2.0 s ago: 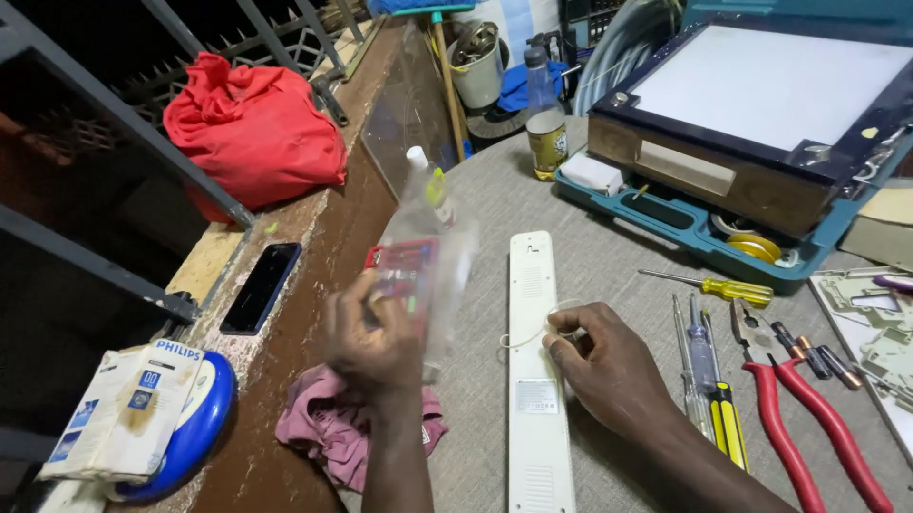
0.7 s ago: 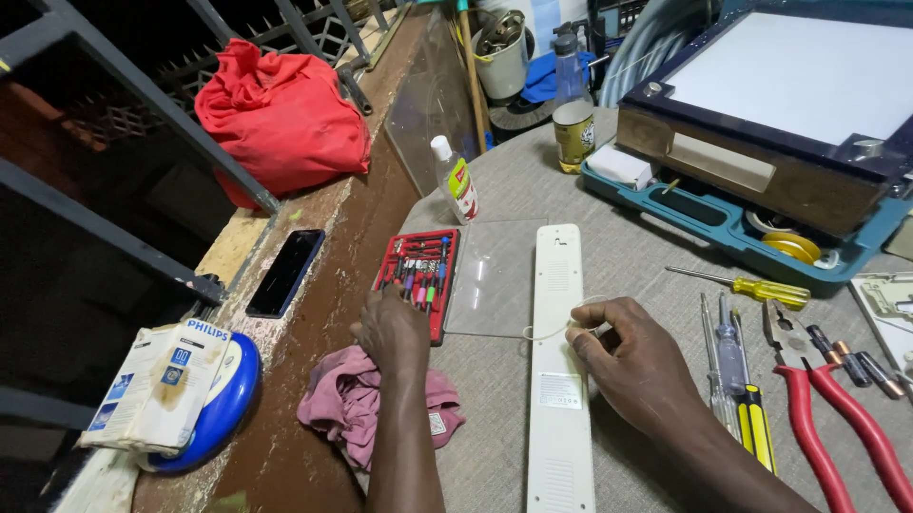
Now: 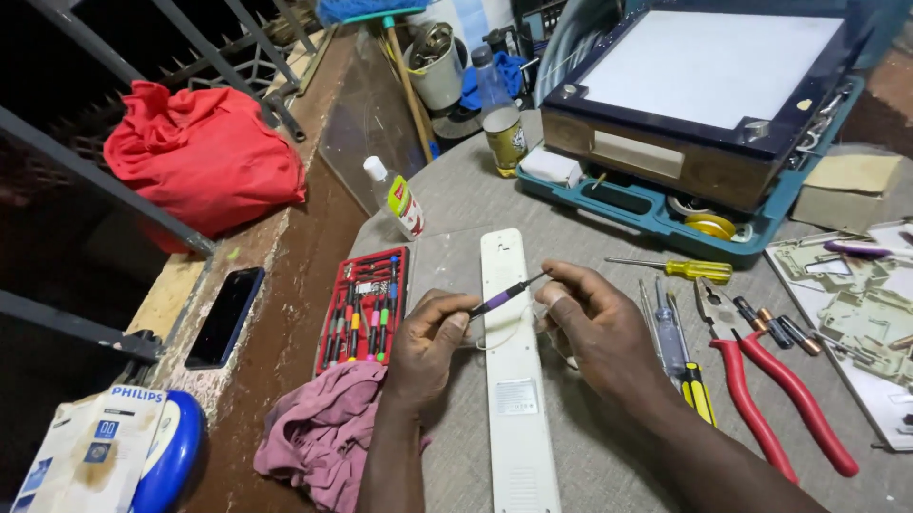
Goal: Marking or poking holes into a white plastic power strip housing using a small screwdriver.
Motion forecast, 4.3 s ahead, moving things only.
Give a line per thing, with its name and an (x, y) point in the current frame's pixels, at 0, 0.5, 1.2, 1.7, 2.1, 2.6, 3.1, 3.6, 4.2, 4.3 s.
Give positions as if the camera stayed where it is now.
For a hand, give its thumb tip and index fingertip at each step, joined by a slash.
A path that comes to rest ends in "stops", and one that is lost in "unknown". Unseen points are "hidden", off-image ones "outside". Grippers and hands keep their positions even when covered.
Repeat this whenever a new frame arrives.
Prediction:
purple-capped precision screwdriver: (499, 299) (501, 306) (457, 301) (486, 328) (494, 323) (517, 307) stops
left hand: (466, 315)/(479, 301) (463, 311)/(469, 297) (420, 294)/(423, 277) (475, 317)/(481, 294) (453, 300)/(480, 294) (323, 324)/(330, 309) (359, 338)/(343, 329) (353, 335)/(354, 320) (385, 324)/(385, 335) (392, 325)/(389, 334)
right hand: (551, 301)/(545, 273) (558, 288)/(548, 285) (520, 320)/(529, 329) (480, 359)/(487, 336) (496, 347)/(499, 329) (516, 337)/(519, 323) stops

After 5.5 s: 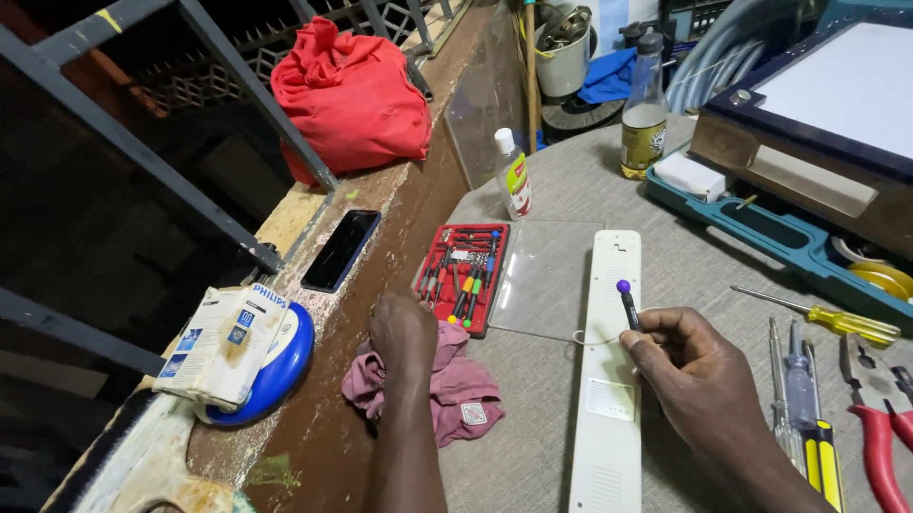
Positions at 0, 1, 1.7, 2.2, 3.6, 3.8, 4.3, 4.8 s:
purple-capped precision screwdriver: (631, 312) (628, 313) (656, 322) (653, 327) (659, 324) (659, 327) (661, 325) (667, 320)
left hand: (417, 310)/(417, 305) (414, 305)/(417, 304) (427, 291)/(439, 268) (436, 296)/(451, 271) (396, 305)/(401, 283) (401, 306)/(406, 285) (407, 298)/(414, 278) (477, 270)/(476, 295)
right hand: (629, 342)/(629, 329) (626, 342)/(628, 330) (658, 323)/(672, 281) (656, 323)/(670, 282) (648, 324)/(651, 289) (647, 322)/(651, 290) (647, 324)/(650, 303) (650, 316)/(657, 309)

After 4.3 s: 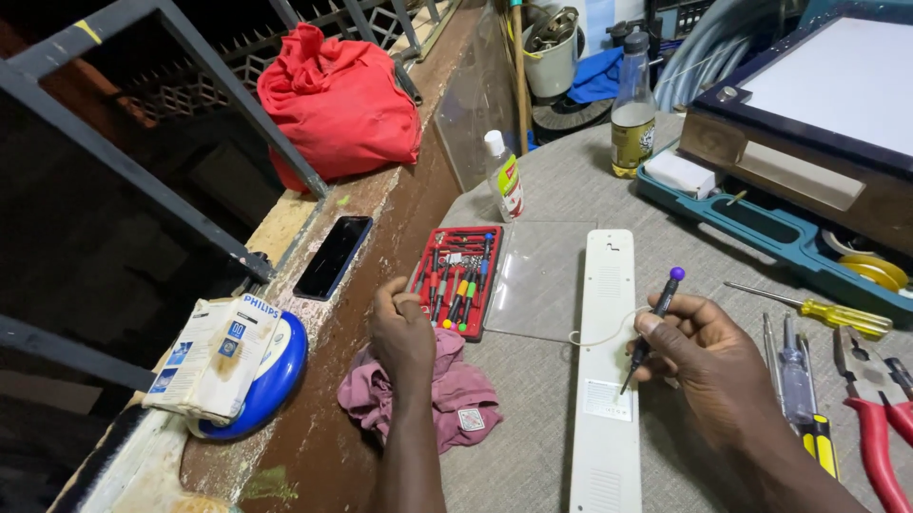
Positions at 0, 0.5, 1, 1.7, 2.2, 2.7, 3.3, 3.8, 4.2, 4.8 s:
purple-capped precision screwdriver: (655, 322) (661, 318) (656, 315) (665, 313) (631, 305) (631, 317) (633, 311) (637, 314) (634, 316) (640, 311)
left hand: (401, 303)/(407, 282) (470, 273)/(471, 298) (481, 273)/(480, 280) (583, 276)/(574, 271) (582, 279)/(580, 277) stops
right hand: (640, 322)/(643, 301) (643, 314)/(650, 307) (646, 314)/(653, 303) (654, 319)/(692, 259) (621, 314)/(644, 244) (616, 331)/(625, 296) (622, 332)/(613, 291) (621, 333)/(615, 305) (632, 339)/(615, 283) (627, 335)/(619, 299)

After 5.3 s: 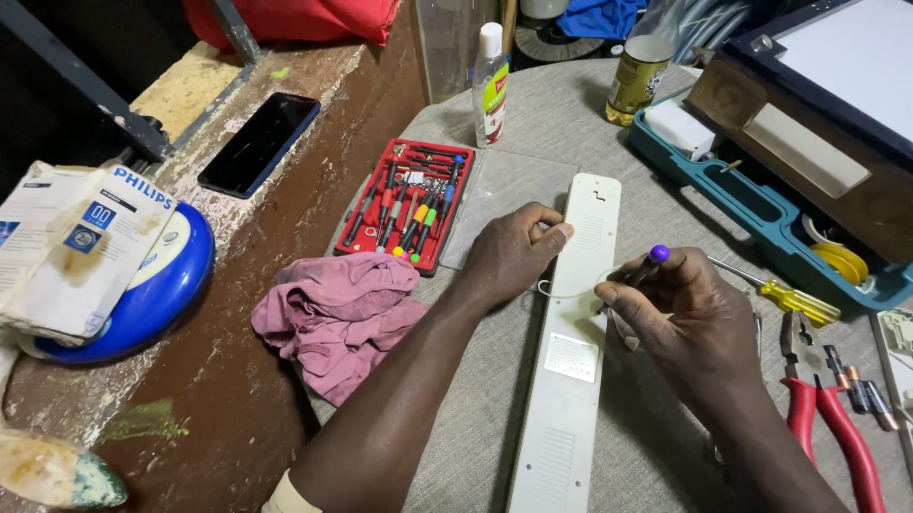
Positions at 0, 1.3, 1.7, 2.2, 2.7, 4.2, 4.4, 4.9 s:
purple-capped precision screwdriver: (639, 274) (683, 250) (696, 249) (694, 249) (690, 248) (708, 273) (673, 352) (630, 265)
yellow-capped precision screwdriver: (419, 217) (417, 205) (453, 189) (479, 194) (487, 198) (706, 254) (761, 263) (800, 257)
left hand: (566, 230)/(561, 229) (419, 215)/(423, 220) (434, 192)/(445, 204) (461, 200)/(474, 203) (468, 204)/(481, 207) (631, 301)/(621, 243) (678, 359)/(663, 325) (608, 299)/(632, 253)
right hand: (606, 299)/(629, 278) (652, 272)/(663, 236) (665, 269)/(676, 224) (660, 273)/(675, 227) (656, 275)/(674, 226) (678, 263)/(678, 245) (742, 248)/(712, 245) (797, 241)/(741, 221)

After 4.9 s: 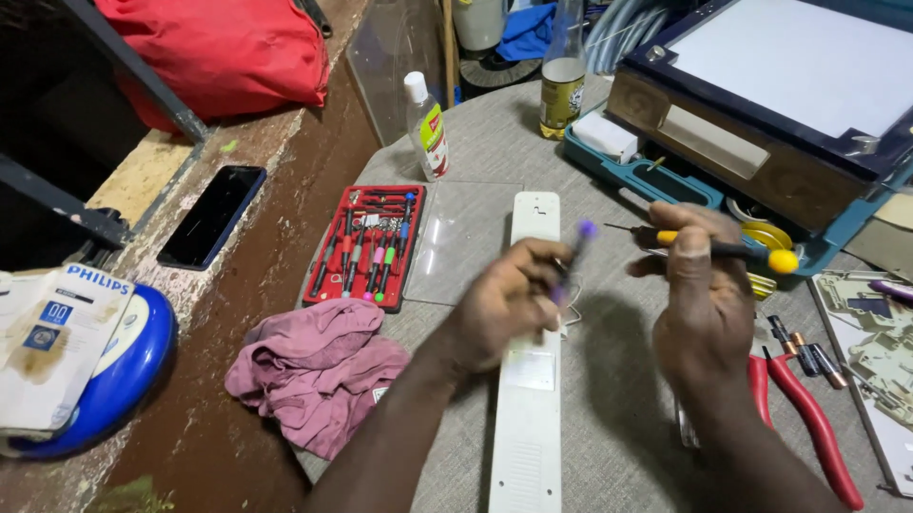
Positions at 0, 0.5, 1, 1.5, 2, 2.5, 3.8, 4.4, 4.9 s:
purple-capped precision screwdriver: (568, 274) (492, 232) (487, 221) (491, 222) (492, 221) (501, 224) (505, 258) stops
yellow-capped precision screwdriver: (699, 245) (590, 273) (567, 288) (563, 282) (562, 283) (568, 278) (570, 283) (565, 297) (566, 282)
left hand: (552, 309)/(569, 262) (481, 260)/(511, 244) (493, 232)/(504, 265) (496, 233)/(510, 261) (496, 234)/(510, 262) (504, 240)/(514, 267) (531, 282)/(517, 280) stops
right hand: (689, 232)/(649, 220) (568, 298)/(572, 269) (545, 313)/(553, 287) (540, 306)/(543, 284) (541, 308)/(544, 287) (549, 307)/(555, 289) (559, 315)/(547, 269) (542, 319)/(542, 301) (542, 304)/(548, 279)

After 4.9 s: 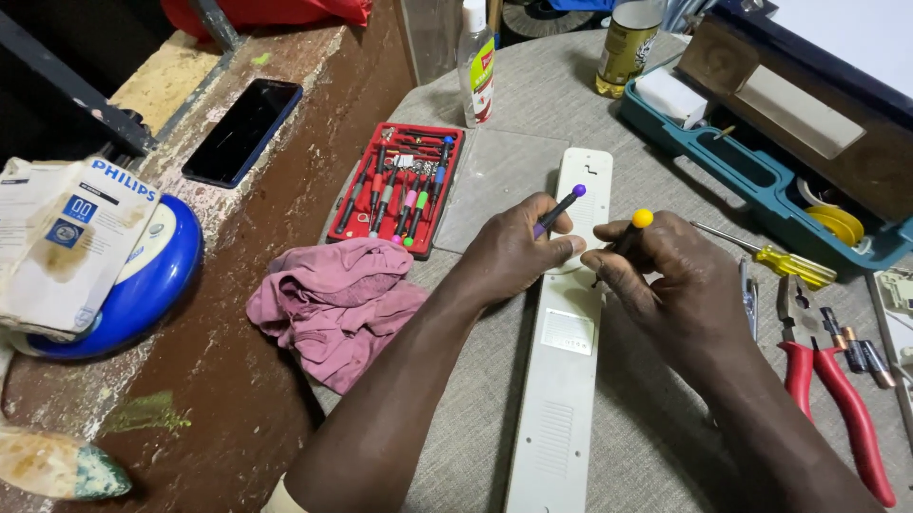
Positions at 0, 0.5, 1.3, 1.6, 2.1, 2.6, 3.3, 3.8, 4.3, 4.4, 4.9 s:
purple-capped precision screwdriver: (553, 215) (554, 215) (553, 215) (553, 214) (553, 215) (550, 217) (552, 216) (550, 214) (553, 233) (559, 237) (553, 298)
yellow-capped precision screwdriver: (623, 244) (658, 252) (540, 412) (538, 435) (547, 414) (542, 420) (540, 437) (537, 429) (698, 342) (719, 361) outside
left hand: (578, 243)/(561, 238) (579, 245)/(563, 236) (577, 247)/(559, 237) (578, 246)/(560, 239) (577, 246)/(559, 237) (576, 247)/(558, 238) (576, 246)/(558, 238) (573, 248)/(556, 237) (588, 250)/(534, 245) (602, 263)/(536, 247) (618, 347)/(533, 277)
right hand: (593, 265)/(602, 239) (624, 262)/(631, 247) (518, 452)/(513, 425) (522, 472)/(510, 454) (544, 443)/(511, 343) (524, 453)/(532, 393) (520, 457)/(515, 451) (524, 450)/(513, 435) (667, 335)/(659, 329) (701, 363)/(704, 352) outside/(603, 483)

